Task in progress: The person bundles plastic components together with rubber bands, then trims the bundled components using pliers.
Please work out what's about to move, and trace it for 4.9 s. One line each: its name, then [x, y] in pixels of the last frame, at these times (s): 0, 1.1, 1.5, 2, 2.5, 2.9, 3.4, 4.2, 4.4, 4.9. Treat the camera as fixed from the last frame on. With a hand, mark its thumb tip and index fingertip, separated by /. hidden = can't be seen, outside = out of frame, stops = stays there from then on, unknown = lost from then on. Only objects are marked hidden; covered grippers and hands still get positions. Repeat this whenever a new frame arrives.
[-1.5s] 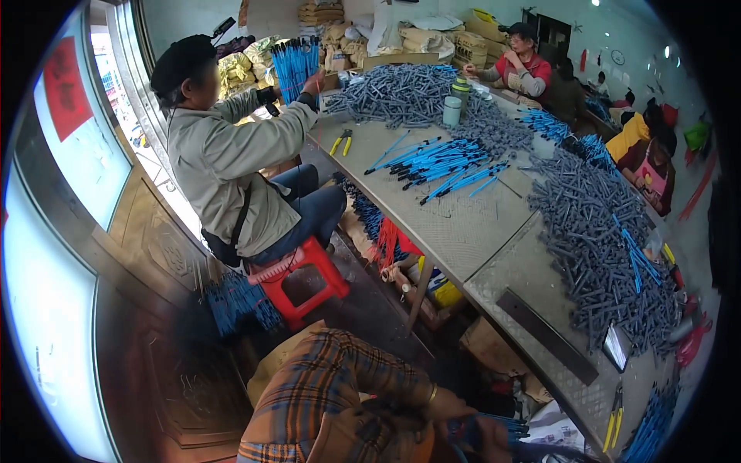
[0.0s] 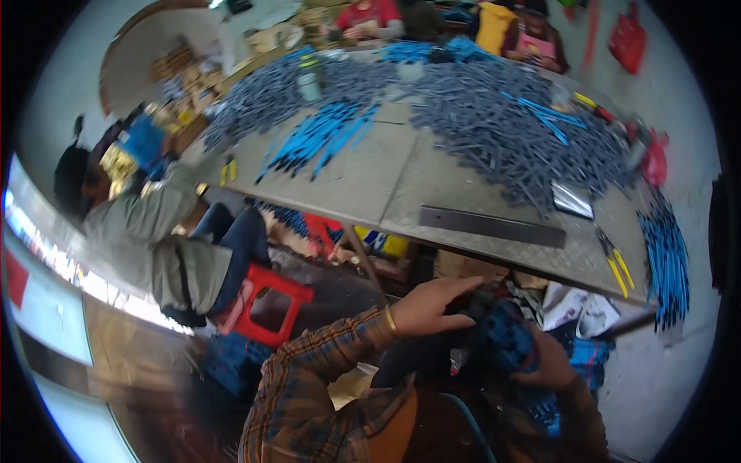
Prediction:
bundle of blue ribs tied with a red band: [507, 338] [570, 460] [567, 453] [578, 420] stops
bunch of blue ribs with black joints: hidden hidden hidden hidden hidden hidden [665, 256] [583, 262] [576, 271] [531, 299]
left hand: [468, 324]/[480, 277] [430, 319]/[437, 310] [456, 322]/[459, 312] [452, 318]/[456, 309] [442, 301]/[448, 288] [430, 304]/[435, 288] [423, 309]/[426, 294] [584, 239]/[585, 234] [575, 238]/[582, 244] [527, 285]/[541, 295]
right hand: [519, 377]/[535, 324] [550, 459]/outside [546, 455]/outside [550, 451]/[558, 460] [541, 448]/[552, 452] [633, 355]/[640, 346] [662, 258]/[665, 257] [583, 326]/[583, 317] [594, 316]/[583, 317] [663, 262]/[665, 259]

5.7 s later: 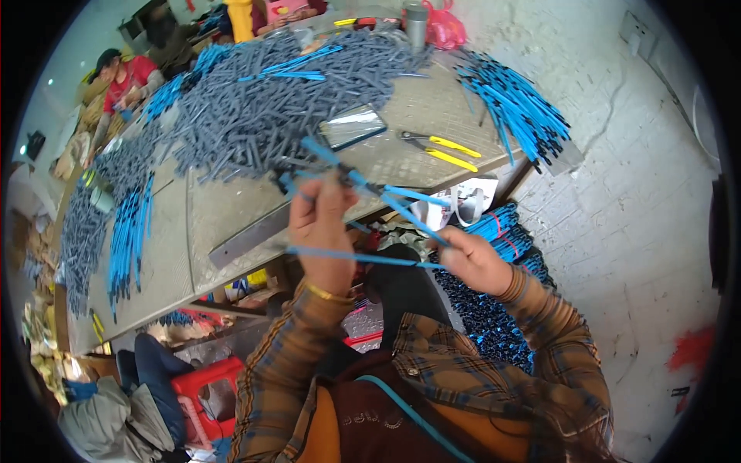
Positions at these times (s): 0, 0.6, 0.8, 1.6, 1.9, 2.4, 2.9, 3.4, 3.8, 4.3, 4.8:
bunch of blue ribs with black joints: [330, 208] [345, 248] [334, 262] [316, 222] [300, 239] [302, 243] [340, 233] [336, 271] [334, 285] [324, 262] [308, 235]
left hand: [332, 187]/[325, 174] [324, 238]/[337, 227] [321, 270]/[340, 260] [312, 188]/[312, 180] [299, 200]/[301, 194] [268, 216]/[290, 199] [300, 206]/[312, 199] [341, 263]/[357, 248] [340, 285]/[358, 268] [325, 251]/[330, 217] [315, 217]/[316, 197]
right hand: [442, 254]/[435, 249] [502, 122]/[510, 118] [509, 113]/[516, 112] [440, 226]/[436, 211] [426, 246]/[422, 234] [415, 289]/[414, 277] [451, 230]/[448, 209] [520, 138]/[523, 128] [506, 109]/[509, 105] [488, 135]/[485, 138] [451, 238]/[443, 241]

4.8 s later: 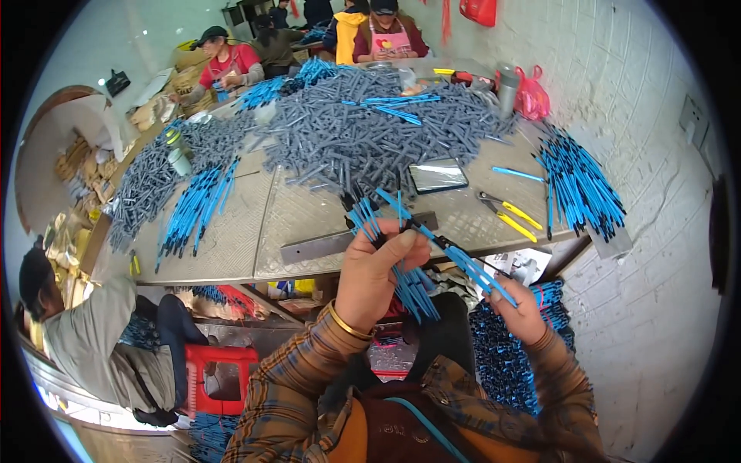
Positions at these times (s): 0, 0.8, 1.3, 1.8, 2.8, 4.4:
bunch of blue ribs with black joints: [388, 255] [355, 262] [349, 270] [344, 263] [370, 283] [382, 275]
left hand: [399, 241]/[403, 225] [336, 236]/[355, 226] [333, 239]/[353, 237] [339, 231]/[336, 228] [381, 285]/[402, 270] [376, 255]/[386, 252]
right hand: [500, 292]/[492, 294] [457, 300]/[451, 308] [442, 318]/[438, 318] [430, 325]/[435, 290] [556, 191]/[556, 193] [537, 216]/[538, 209]

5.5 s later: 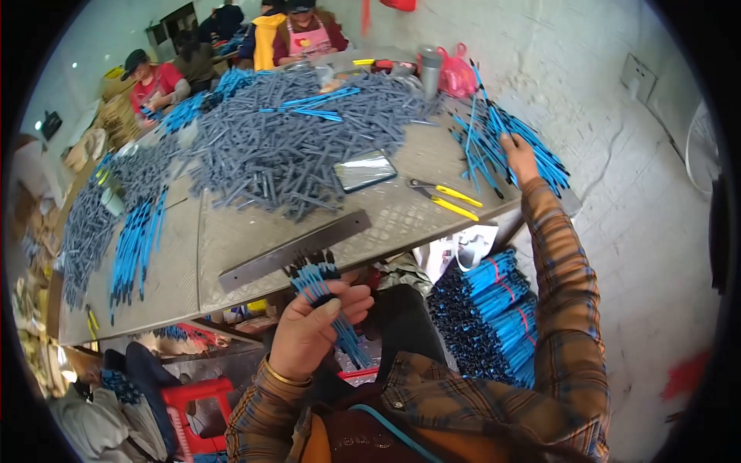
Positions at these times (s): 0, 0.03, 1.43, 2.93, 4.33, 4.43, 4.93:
bunch of blue ribs with black joints: [328, 308] [330, 309] [323, 271] [306, 284] [294, 282] [294, 279] [298, 287]
left hand: [337, 306]/[351, 281] [338, 306]/[352, 281] [299, 251]/[298, 246] [301, 268]/[297, 258] [297, 271]/[291, 262] [297, 272]/[292, 264] [289, 285]/[295, 275]
right hand: [507, 136]/[507, 143] [507, 137]/[506, 144] [428, 305]/[427, 265] [415, 316]/[409, 325] [402, 331]/[394, 333] [400, 329]/[393, 324] [391, 340]/[386, 319]

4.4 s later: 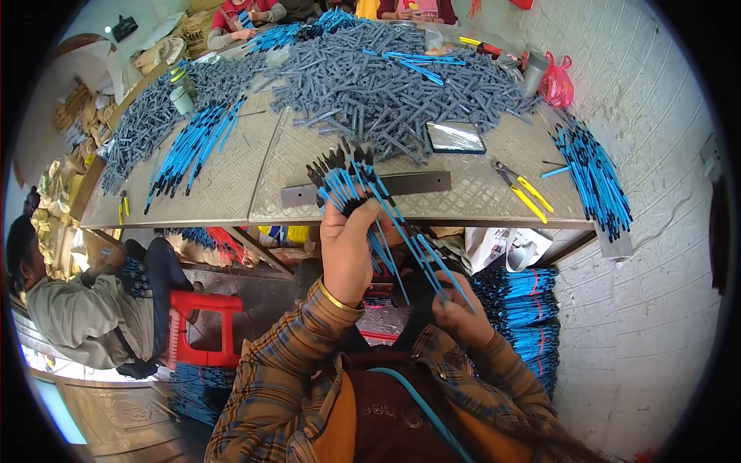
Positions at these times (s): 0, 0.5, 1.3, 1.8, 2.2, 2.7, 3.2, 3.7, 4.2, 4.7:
bunch of blue ribs with black joints: [359, 211] [358, 222] [366, 274] [338, 286] [331, 298] [283, 321] [286, 312] [347, 217] [351, 213] [349, 203]
left hand: [369, 202]/[366, 192] [359, 212]/[367, 203] [364, 301]/[368, 299] [343, 268]/[372, 282] [342, 282]/[372, 307] [280, 359]/[314, 394] [301, 332]/[324, 374] [359, 243]/[369, 230] [364, 239]/[374, 226] [359, 229]/[370, 217]
right hand: [444, 295]/[437, 288] [426, 305]/[427, 284] [392, 300]/[374, 240] [411, 278]/[381, 236] [378, 288]/[347, 241] [375, 334]/[351, 278] [369, 285]/[332, 274] [446, 141]/[444, 138] [435, 189]/[437, 178] [454, 137]/[456, 134]

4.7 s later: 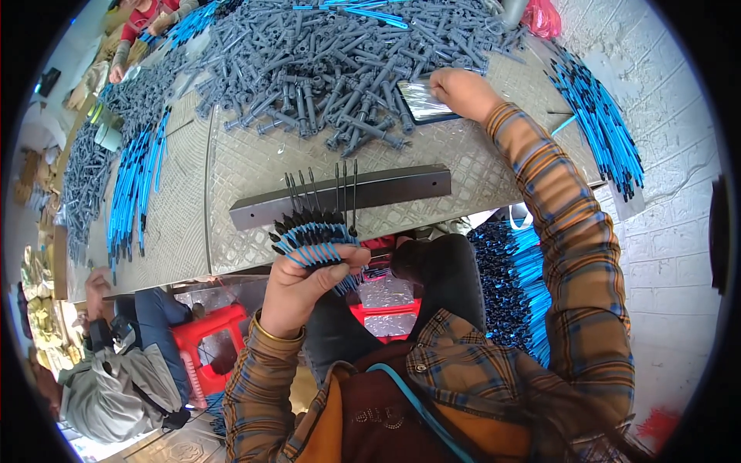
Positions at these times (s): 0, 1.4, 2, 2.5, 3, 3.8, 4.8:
thin metal wire: hidden [339, 222] [330, 235] [327, 244] [327, 251] [333, 212] hidden
thin metal wire: hidden hidden hidden hidden hidden [417, 84] [362, 224]
left hand: [342, 272]/[352, 251] [346, 255]/[351, 235] [350, 259]/[357, 238] [354, 261]/[361, 243] [359, 269]/[367, 251] [345, 265]/[352, 246] unknown
right hand: [433, 92]/[436, 89] [383, 223]/[358, 210] [379, 227]/[355, 217] [371, 238]/[356, 231] [358, 246]/[350, 234] [420, 93]/[427, 86] [390, 229]/[371, 216]

